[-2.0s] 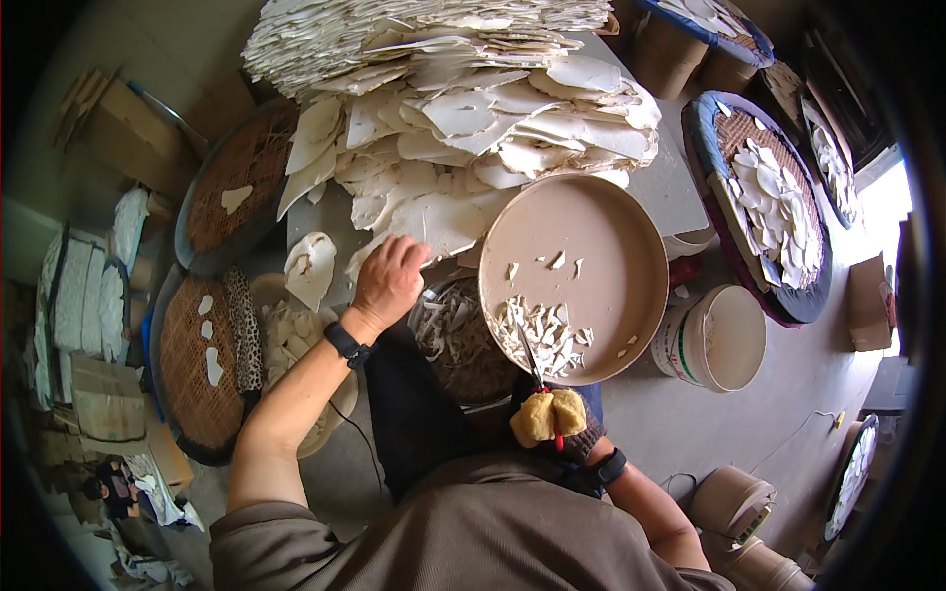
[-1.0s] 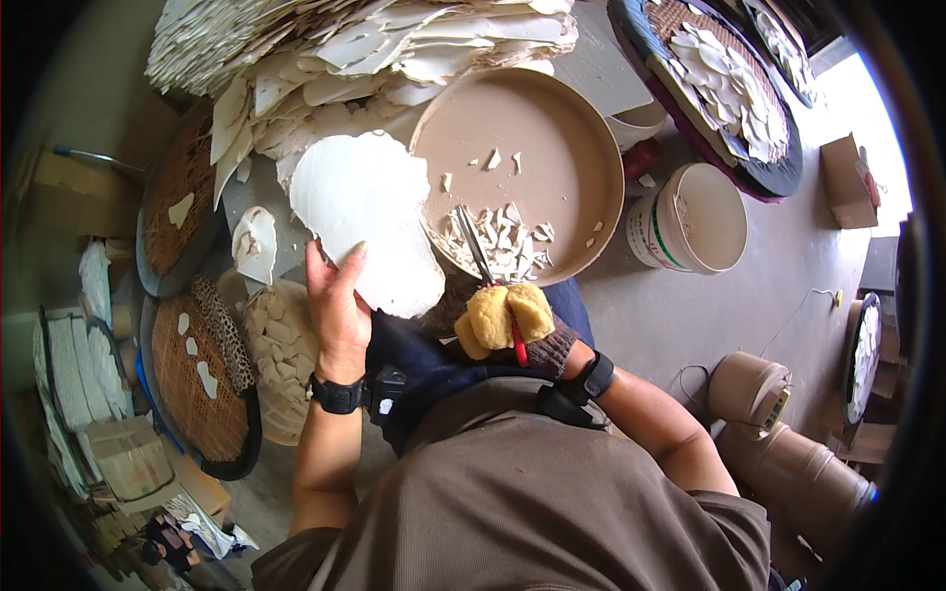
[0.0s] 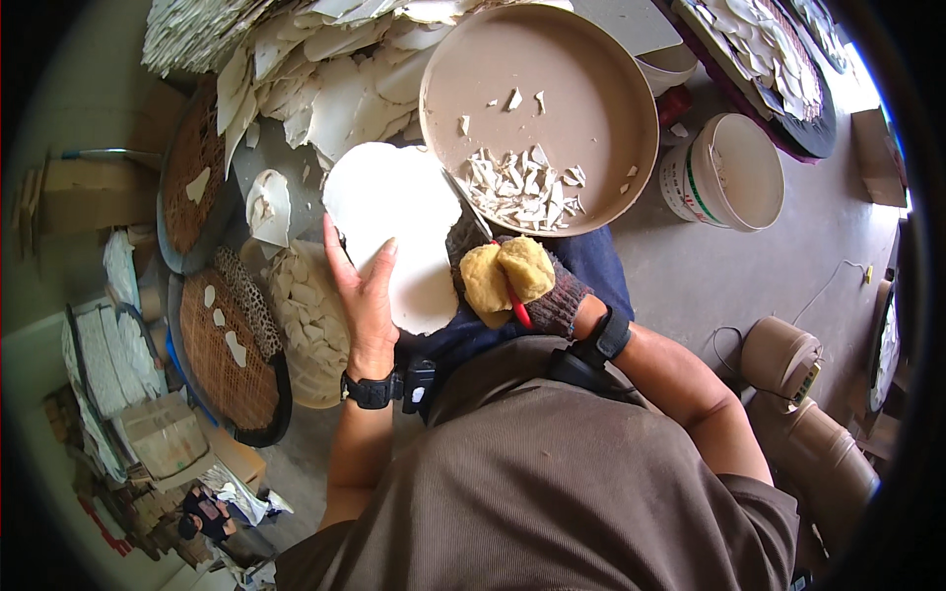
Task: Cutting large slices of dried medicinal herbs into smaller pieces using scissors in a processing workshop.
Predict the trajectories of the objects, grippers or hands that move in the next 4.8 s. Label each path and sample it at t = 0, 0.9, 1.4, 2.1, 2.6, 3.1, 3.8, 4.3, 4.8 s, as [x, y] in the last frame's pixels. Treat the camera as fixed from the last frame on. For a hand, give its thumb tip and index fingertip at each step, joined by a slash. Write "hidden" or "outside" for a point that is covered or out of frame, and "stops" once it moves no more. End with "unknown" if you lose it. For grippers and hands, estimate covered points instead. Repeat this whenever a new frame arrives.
red scissors with yellow padded handles: [494, 248] [482, 256] [478, 250] [482, 254] [484, 259] [493, 261] [496, 231] [477, 234] [477, 237]
large white herb slice: [396, 229] [387, 243] [390, 253] [396, 267] [400, 276] [393, 266] [389, 227] [374, 237] [358, 233]
left hand: [393, 246]/[338, 214] [379, 259]/[339, 217] [373, 266]/[342, 215] unknown
right hand: [485, 283]/[474, 271] [476, 296]/[467, 281] [474, 278]/[462, 271] [476, 296]/[467, 280] [482, 292]/[471, 286] [485, 299]/[473, 284] [477, 263]/[466, 243] [463, 275]/[456, 252] [468, 268]/[453, 262]

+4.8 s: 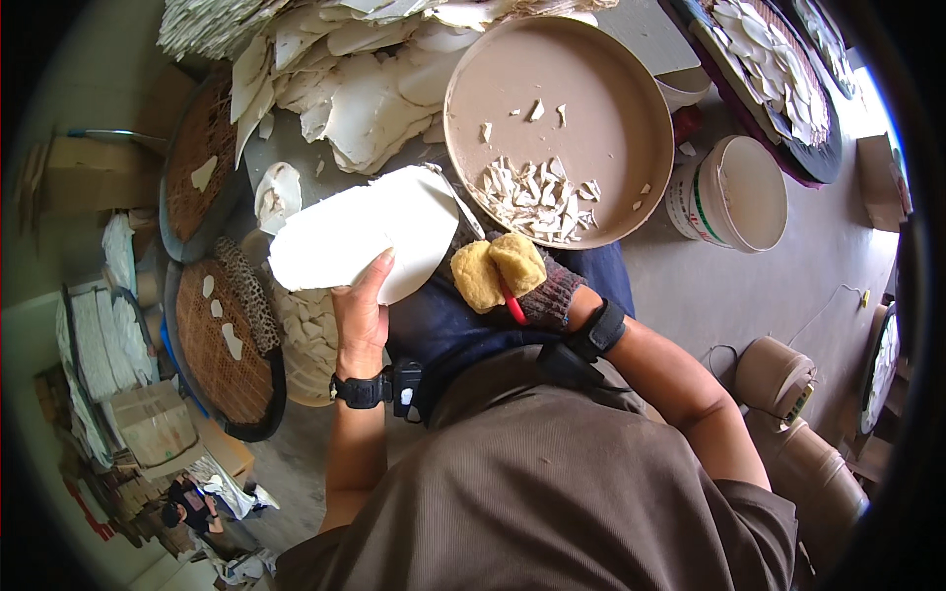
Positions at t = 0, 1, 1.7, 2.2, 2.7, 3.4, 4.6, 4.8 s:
red scissors with yellow padded handles: [488, 244] [490, 256] [489, 255] [484, 265] [489, 262] [518, 245] [510, 240] [508, 239]
large white herb slice: [370, 233] [369, 234] [368, 195] [383, 196] [343, 253] [360, 186] [421, 242] [415, 243]
left hand: [388, 256]/[362, 227] [378, 258]/[365, 229] [368, 233]/[324, 202] [370, 238]/[334, 197] [325, 245]/[324, 225] [327, 234]/[325, 215] [401, 283]/[359, 235] [398, 284]/[359, 234]
right hand: [478, 274]/[462, 267] [483, 292]/[471, 282] [493, 286]/[473, 275] [474, 296]/[468, 291] [495, 284]/[478, 282] [507, 293]/[495, 270] [494, 274]/[481, 261] [495, 275]/[483, 265]

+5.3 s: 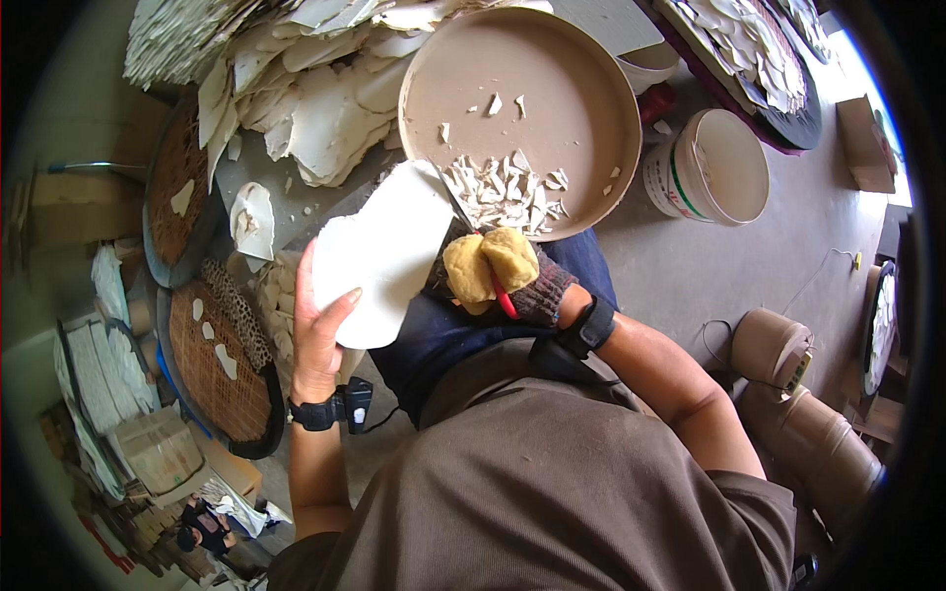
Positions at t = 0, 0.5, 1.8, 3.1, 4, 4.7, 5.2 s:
red scissors with yellow padded handles: [479, 239] [479, 237] [457, 255] [463, 274] [468, 259] [482, 269] [484, 279]
large white herb slice: [380, 254] [382, 253] [368, 204] [365, 267] [389, 246] [179, 180] [179, 180]
left hand: [358, 293]/[324, 238] [341, 290]/[318, 227] [353, 228]/[331, 203] [329, 271]/[326, 258] [341, 274]/[339, 244] [301, 134]/[292, 118] [318, 144]/[316, 133]
right hand: [466, 280]/[454, 262] [471, 278]/[457, 260] [467, 276]/[447, 277] [488, 278]/[461, 281] [471, 304]/[462, 292] [486, 302]/[477, 289] [488, 307]/[482, 295]

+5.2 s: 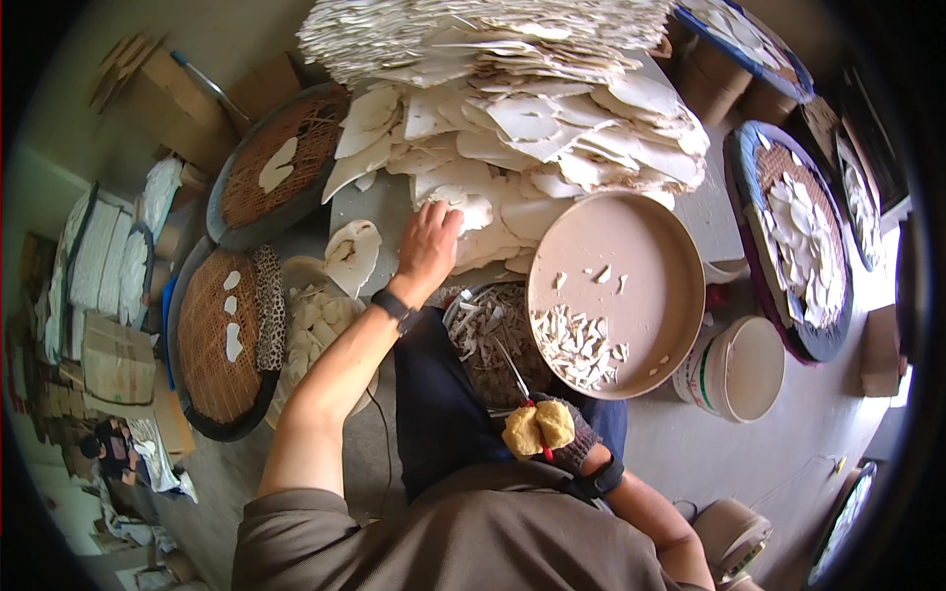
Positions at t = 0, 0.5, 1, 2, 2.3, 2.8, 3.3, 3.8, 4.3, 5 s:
red scissors with yellow padded handles: [531, 403] [534, 398] [543, 370] [533, 375] [531, 377] [526, 381] [512, 380] [514, 382] [509, 382] [520, 372]
medium white herb slice: [460, 211] [438, 221] [488, 316] [478, 321] [473, 320] [467, 318] [459, 327] [458, 338] [454, 321] [471, 327]
left hand: [452, 228]/[456, 218] [427, 238]/[430, 226] [477, 337]/[474, 321] [462, 335]/[457, 298] [458, 334]/[453, 296] [448, 329]/[433, 297] [442, 332]/[434, 307] [447, 338]/[439, 314] [449, 326]/[422, 292] [461, 330]/[445, 291]
right hand: [524, 427]/[522, 415] [528, 425]/[523, 407] [532, 390]/[520, 375] [516, 398]/[503, 392] [519, 398]/[506, 392] [518, 402]/[503, 399] [498, 410]/[489, 397] [499, 410]/[490, 399] [501, 402]/[486, 400] [519, 386]/[500, 385]

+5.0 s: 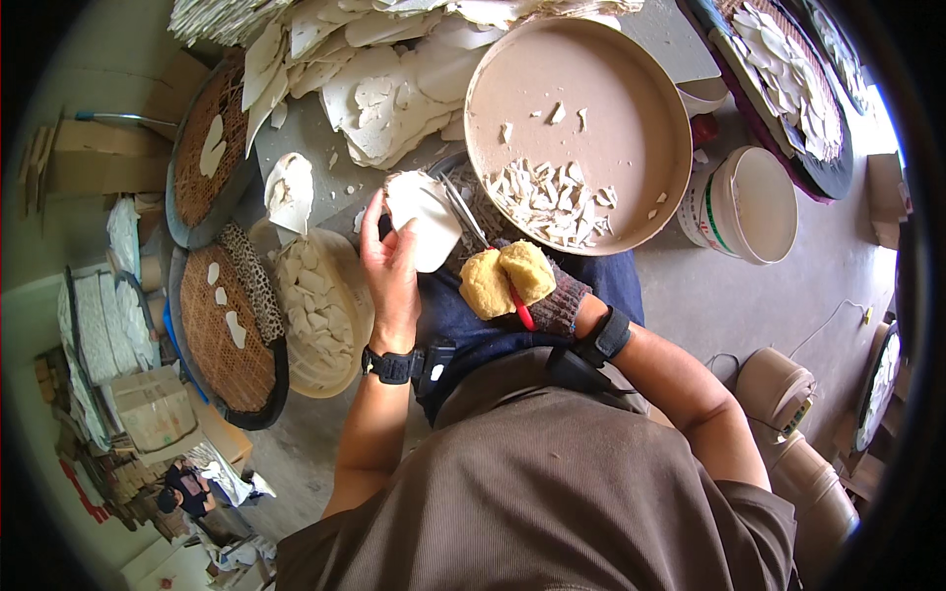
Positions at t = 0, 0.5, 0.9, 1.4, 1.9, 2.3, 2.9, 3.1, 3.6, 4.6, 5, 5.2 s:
red scissors with yellow padded handles: [492, 251] [486, 261] [491, 263] [495, 257] [493, 255] [490, 252] [491, 263] [489, 258] [489, 255] [499, 285] [496, 270] [509, 255]
medium white herb slice: [423, 219] [419, 219] [427, 225] [435, 234] [411, 222] [412, 215] [427, 212] [427, 214] [441, 224] [223, 312] stops
small white herb piece: [375, 98] [375, 98] [375, 98] [375, 98] [375, 98] [375, 98] [375, 98] [375, 98] [375, 98] [376, 96] [373, 155] [436, 195]
left hand: [411, 226]/[382, 190] [410, 223]/[381, 186] [420, 227]/[398, 190] [422, 234]/[410, 196] [402, 226]/[366, 206] [405, 216]/[372, 199] [423, 213]/[403, 183] [425, 213]/[408, 182] [435, 225]/[424, 194] [372, 99]/[364, 84] [366, 167]/[358, 151] [428, 203]/[422, 180]
right hand: [496, 267]/[475, 273] [493, 279]/[473, 280] [485, 282]/[469, 288] [485, 294]/[478, 284] [485, 290]/[478, 280] [482, 285]/[467, 274] [482, 294]/[475, 282] [480, 292]/[473, 281] [482, 303]/[479, 282] [505, 325]/[499, 299] [515, 281]/[494, 276] [524, 256]/[500, 254]

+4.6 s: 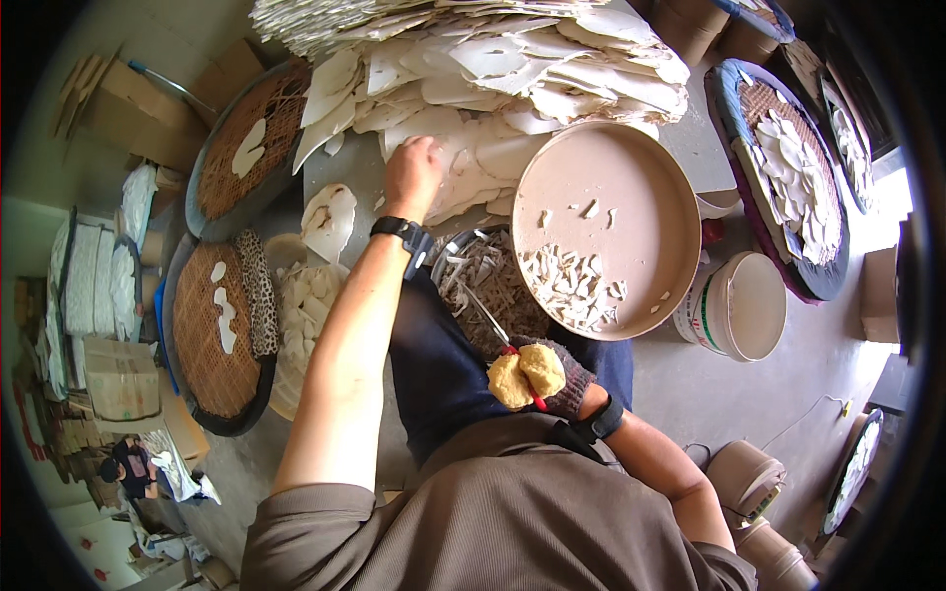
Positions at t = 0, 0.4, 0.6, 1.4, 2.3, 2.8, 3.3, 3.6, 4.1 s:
red scissors with yellow padded handles: [511, 350] [514, 337] [525, 325] [522, 317] [510, 315] [505, 294] [489, 266] [493, 275] [490, 305]
small white herb piece: [436, 152] [430, 209] [479, 259] [479, 270] [473, 257] [469, 238] [452, 219] [450, 231] [448, 250]
left hand: [431, 153]/[426, 137] [420, 218]/[413, 200] [469, 264]/[466, 242] [465, 279]/[466, 256] [458, 263]/[451, 241] [461, 243]/[451, 222] [449, 229]/[444, 205] [447, 240]/[440, 217] [432, 253]/[433, 236]
right hand: [510, 387]/[508, 362] [529, 349]/[511, 341] [539, 329]/[518, 323] [507, 352]/[501, 336] [500, 337]/[484, 329] [492, 330]/[481, 310] [482, 301]/[478, 284] [480, 312]/[472, 295] [479, 333]/[470, 332]

